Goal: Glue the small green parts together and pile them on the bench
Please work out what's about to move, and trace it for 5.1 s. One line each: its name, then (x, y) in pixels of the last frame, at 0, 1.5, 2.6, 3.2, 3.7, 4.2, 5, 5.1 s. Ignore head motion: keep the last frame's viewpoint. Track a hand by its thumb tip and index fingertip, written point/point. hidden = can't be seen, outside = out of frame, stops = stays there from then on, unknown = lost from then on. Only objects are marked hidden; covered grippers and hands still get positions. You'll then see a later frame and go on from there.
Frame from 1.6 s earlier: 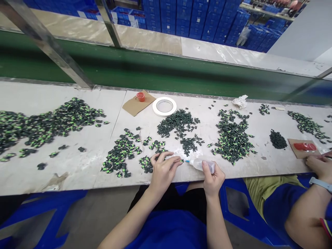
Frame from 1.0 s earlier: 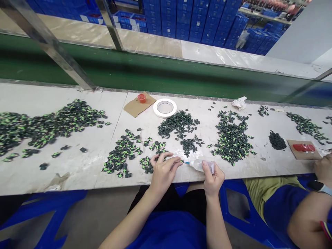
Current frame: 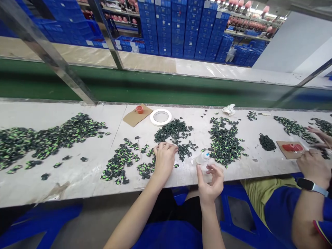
small glue bottle with blue tip: (204, 158) (204, 158) (204, 158) (204, 158) (204, 158) (204, 158) (201, 167) (200, 167)
green and black plastic part: (176, 165) (183, 168) (185, 169) (184, 172) (185, 173) hidden hidden hidden
left hand: (176, 149)/(179, 151) (181, 168)/(182, 168) (180, 170)/(184, 165) (182, 172)/(184, 169) (181, 172)/(185, 172) (161, 150)/(161, 152) (175, 164)/(178, 161) (174, 164)/(177, 160)
right hand: (198, 168)/(209, 166) (185, 168)/(184, 168) (189, 173)/(186, 171) (186, 176)/(186, 175) (187, 174)/(185, 175) (227, 154)/(230, 151) (196, 169)/(200, 166) (196, 168)/(199, 167)

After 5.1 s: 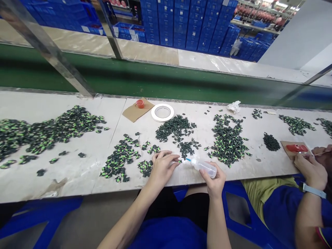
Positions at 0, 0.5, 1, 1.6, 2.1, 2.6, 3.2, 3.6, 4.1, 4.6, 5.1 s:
small glue bottle with blue tip: (204, 167) (199, 165) (198, 165) (198, 165) (210, 158) (204, 158) stops
green and black plastic part: (180, 161) (180, 161) (180, 161) (180, 161) (180, 162) (179, 162) (179, 162) (181, 162) (186, 163) (188, 165) (188, 168)
left hand: (176, 162)/(180, 158) (177, 162)/(178, 158) (177, 163)/(178, 160) (177, 162)/(179, 160) (177, 158)/(179, 155) (174, 144)/(177, 146) (177, 160)/(181, 158) (176, 160)/(181, 161) (183, 163)/(186, 164) (183, 166)/(186, 164) (185, 169)/(187, 168)
right hand: (200, 168)/(202, 166) (199, 163)/(200, 170) (198, 162)/(199, 169) (198, 162)/(200, 171) (207, 161)/(213, 159) (199, 163)/(214, 161) (188, 166)/(185, 164) (187, 164)/(183, 161) (194, 167)/(192, 164) (191, 167)/(188, 165) (191, 171)/(189, 171)

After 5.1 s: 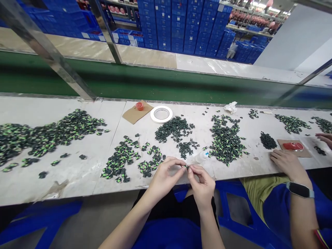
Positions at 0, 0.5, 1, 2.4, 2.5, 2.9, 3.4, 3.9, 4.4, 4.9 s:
small glue bottle with blue tip: (203, 157) (203, 157) (203, 157) (207, 164) (206, 164) (202, 167) (201, 167) (200, 167) (209, 160) (203, 157)
left hand: (184, 168)/(186, 167) (183, 172)/(186, 170) (187, 173)/(188, 169) (177, 163)/(179, 163) (178, 163)/(182, 160) (179, 162)/(181, 161) (180, 163)/(181, 162) (180, 162)/(180, 162) (179, 156)/(180, 155) (179, 150)/(182, 150)
right hand: (190, 170)/(188, 170) (188, 173)/(191, 167) (191, 175)/(192, 168) (206, 163)/(205, 164) (205, 162)/(205, 166) (201, 164)/(203, 170) (200, 163)/(202, 171) (200, 163)/(202, 172) (203, 162)/(214, 161) (201, 165)/(209, 162)

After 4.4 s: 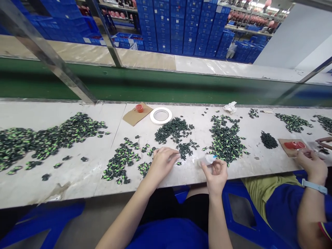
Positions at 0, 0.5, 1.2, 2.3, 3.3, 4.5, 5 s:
green and black plastic part: (179, 163) (179, 163) (182, 165) (185, 171) (186, 173) hidden hidden
left hand: (178, 157)/(179, 156) (179, 151)/(182, 151) (178, 163)/(182, 164) (180, 170)/(187, 173) (181, 174)/(183, 160) (158, 150)/(158, 152) (180, 161)/(183, 162)
right hand: (203, 163)/(213, 161) (200, 165)/(208, 162) (186, 167)/(183, 166) (187, 173)/(184, 174) (189, 178)/(186, 178) (197, 161)/(202, 157) (206, 165)/(208, 163)

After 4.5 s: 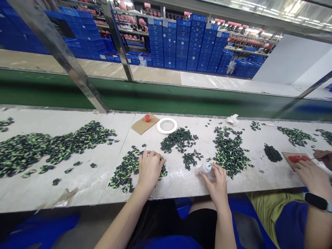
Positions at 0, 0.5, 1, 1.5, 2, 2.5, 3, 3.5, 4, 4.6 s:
small glue bottle with blue tip: (206, 169) (213, 175) (203, 177) (203, 177) (203, 177) (211, 175) (195, 174) (192, 173) stops
green and black plastic part: hidden (185, 172) (185, 173) (185, 173) (185, 173) (184, 172) (179, 166) (184, 175) (183, 179) (184, 175)
left hand: (163, 160)/(162, 162) (183, 172)/(186, 173) (183, 175)/(185, 168) (183, 174)/(185, 169) (183, 174)/(185, 168) (182, 175)/(184, 169) (174, 165)/(178, 165) (181, 173)/(186, 172) (180, 179)/(185, 176) (180, 174)/(185, 173)
right hand: (201, 172)/(206, 168) (210, 176)/(212, 174) (204, 174)/(203, 180) (204, 173)/(204, 182) (204, 173)/(204, 183) (211, 174)/(210, 175) (188, 178)/(197, 169) (196, 161)/(196, 163) (197, 164)/(196, 164) (205, 176)/(204, 175)

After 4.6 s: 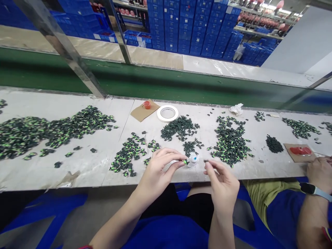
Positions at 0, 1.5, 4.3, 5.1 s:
green and black plastic part: (185, 162) (192, 173) hidden hidden
tiny dark green piece: (205, 161) (194, 174) hidden hidden
left hand: (182, 161)/(187, 161) (189, 174)/(194, 173) unknown
right hand: (207, 164)/(206, 163) (193, 177)/(195, 180) unknown

